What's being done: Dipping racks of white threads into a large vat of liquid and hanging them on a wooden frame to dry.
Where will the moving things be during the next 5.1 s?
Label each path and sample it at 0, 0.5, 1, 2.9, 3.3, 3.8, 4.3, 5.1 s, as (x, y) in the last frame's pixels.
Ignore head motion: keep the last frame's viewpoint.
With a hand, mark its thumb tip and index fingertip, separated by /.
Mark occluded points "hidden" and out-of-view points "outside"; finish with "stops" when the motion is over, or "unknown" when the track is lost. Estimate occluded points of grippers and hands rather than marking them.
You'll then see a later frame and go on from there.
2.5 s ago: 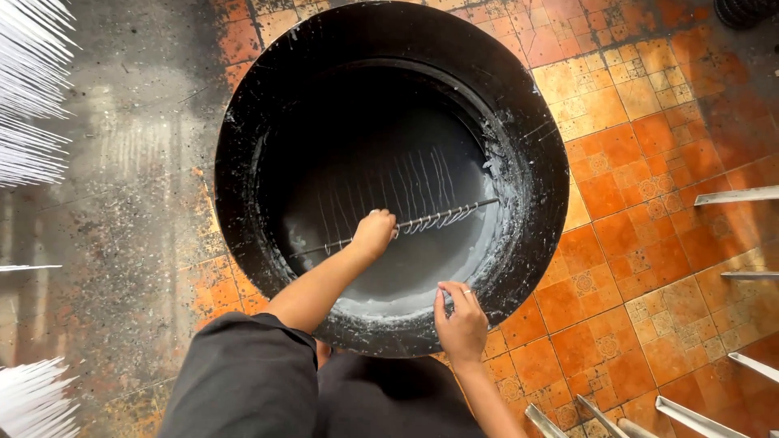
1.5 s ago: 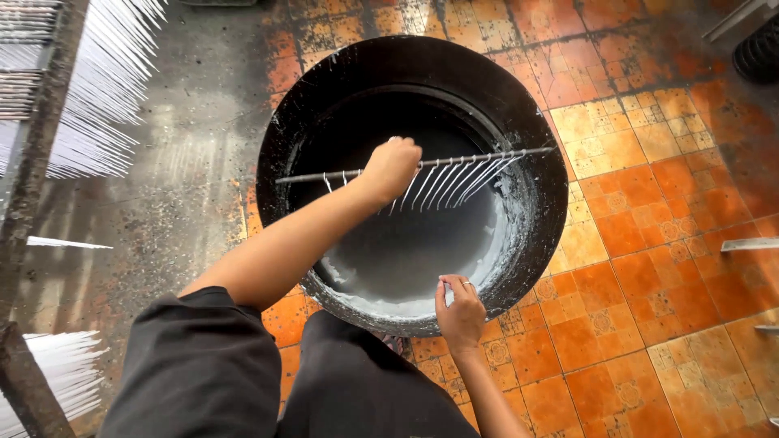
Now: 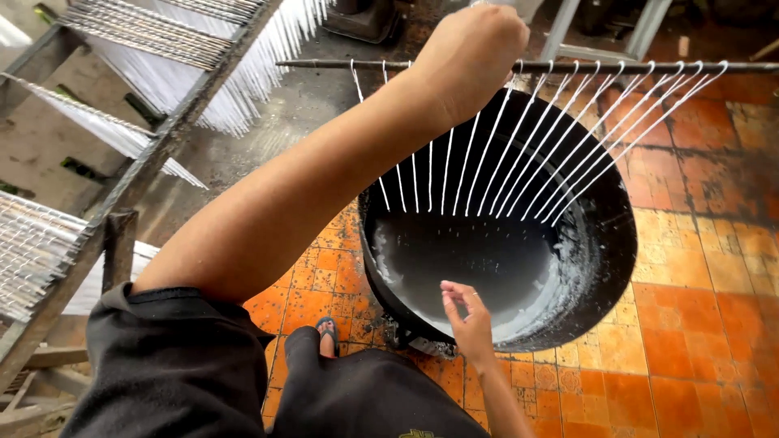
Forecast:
thin rod with hanging white threads: (517, 79) (225, 19) outside outside outside (94, 68) (106, 90) (99, 93)
right hand: (445, 299)/(440, 286) (293, 271)/(288, 269) (299, 256)/(305, 250) (314, 155)/(318, 158) (322, 156)/(328, 159) (326, 156)/(332, 160) (326, 153)/(332, 157) (322, 151)/(327, 155)

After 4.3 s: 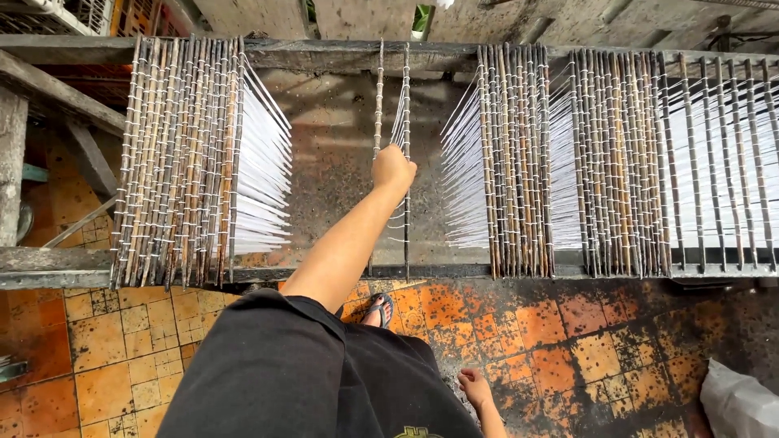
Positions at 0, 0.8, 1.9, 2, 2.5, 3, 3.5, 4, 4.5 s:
left hand: (407, 164)/(400, 162) (400, 163)/(395, 158) (331, 198)/(324, 205) (297, 203)/(289, 213) (180, 245)/(174, 253) (169, 245)/(169, 249) (314, 217)/(328, 206) (379, 188)/(399, 172) (380, 187)/(398, 166)
right hand: (460, 373)/(461, 373) (459, 370)/(460, 369) (429, 333)/(431, 359) (415, 319)/(414, 344) (233, 292)/(240, 279) (348, 265)/(351, 255) (385, 220)/(390, 198) (390, 229)/(390, 205) (392, 229)/(390, 206)

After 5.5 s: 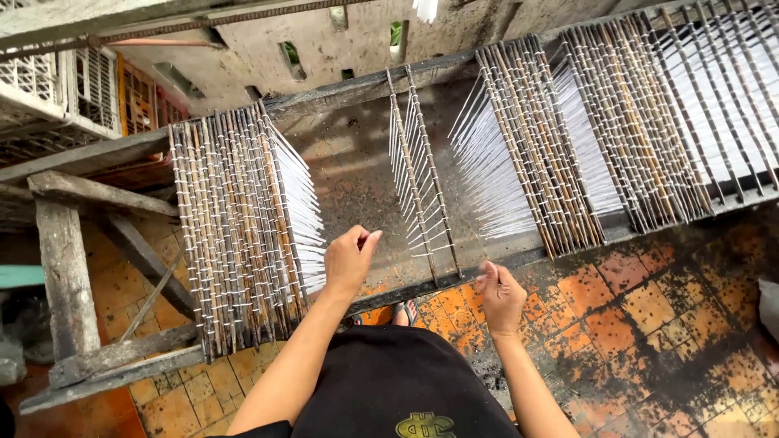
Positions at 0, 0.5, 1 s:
left hand: (381, 236)/(370, 248) (333, 263)/(329, 292) (334, 306)/(322, 312)
right hand: (488, 264)/(477, 272) (451, 363)/(471, 347) outside

